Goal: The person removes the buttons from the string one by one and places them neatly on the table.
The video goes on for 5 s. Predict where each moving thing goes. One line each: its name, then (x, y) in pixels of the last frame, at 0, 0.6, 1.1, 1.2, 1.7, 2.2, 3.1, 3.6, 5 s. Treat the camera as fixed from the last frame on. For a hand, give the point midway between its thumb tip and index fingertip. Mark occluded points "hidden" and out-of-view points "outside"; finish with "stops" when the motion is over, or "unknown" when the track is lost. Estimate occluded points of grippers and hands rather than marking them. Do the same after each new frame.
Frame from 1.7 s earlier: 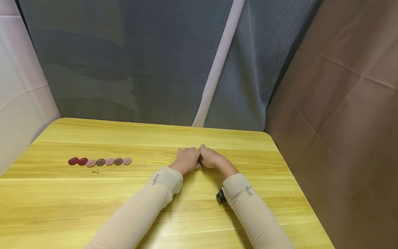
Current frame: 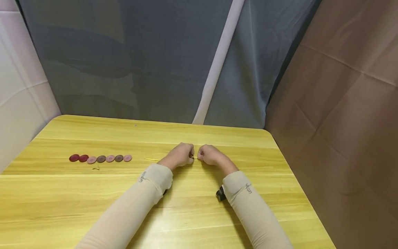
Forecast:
yellow string: (158, 160) (156, 159) (192, 158) (192, 158) (192, 157) (190, 158) (186, 157) (184, 157) (180, 157)
brown button: (192, 157) (191, 157) (189, 157) (189, 157) (187, 157) (185, 157) (179, 157) (176, 157) (169, 156)
left hand: (183, 158) (183, 158) (181, 158) (180, 158) (179, 158) (178, 158) (172, 158) (168, 157) (162, 157)

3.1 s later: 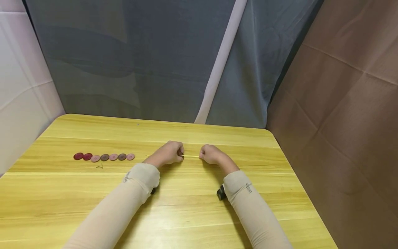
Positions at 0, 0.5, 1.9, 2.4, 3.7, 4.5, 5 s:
yellow string: (188, 156) (186, 156) (182, 156) (181, 156) (178, 156) stops
brown button: (182, 156) (178, 156) (172, 155) (169, 155) (161, 155) (158, 155) (154, 156)
left hand: (174, 157) (170, 156) (164, 156) (162, 156) (154, 156) (150, 156) (147, 156)

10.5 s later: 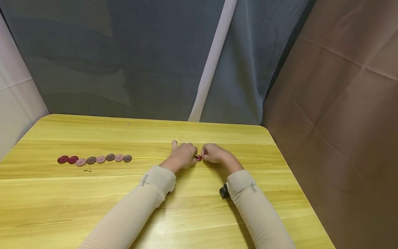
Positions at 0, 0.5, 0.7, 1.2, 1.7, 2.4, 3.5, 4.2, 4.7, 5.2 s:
yellow string: (163, 159) (163, 158) (165, 158) (162, 159) (160, 158) (158, 158) (157, 157) (152, 156) (150, 157) (187, 159)
dark red button: (198, 158) (198, 158) (199, 158) (196, 157) (195, 157) (193, 159) (191, 159) (187, 159) (185, 159) (182, 159)
left hand: (187, 159) (190, 160) (191, 160) (189, 159) (188, 159) (185, 160) (184, 161) (180, 161) (177, 160) (174, 160)
right hand: (195, 156) (196, 158) (195, 158) (194, 158) (190, 160) stops

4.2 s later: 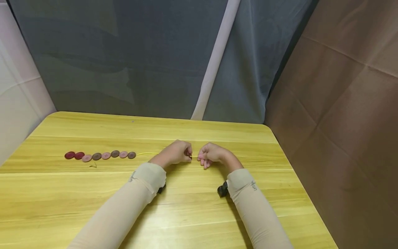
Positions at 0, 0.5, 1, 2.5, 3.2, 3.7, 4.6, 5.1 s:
yellow string: (155, 154) (153, 154) (189, 157) (178, 155) (176, 156) (178, 155) (180, 155) (183, 157)
dark red button: (190, 157) (188, 156) (184, 156) (166, 154) (156, 153) (153, 153) (149, 153) (145, 152)
left hand: (182, 158) (180, 157) (177, 157) (158, 155) (149, 154) (147, 154) (142, 154) (139, 154)
right hand: (190, 159) (191, 159) (191, 159) (191, 159) (192, 159) (196, 160) (201, 159) (205, 158)

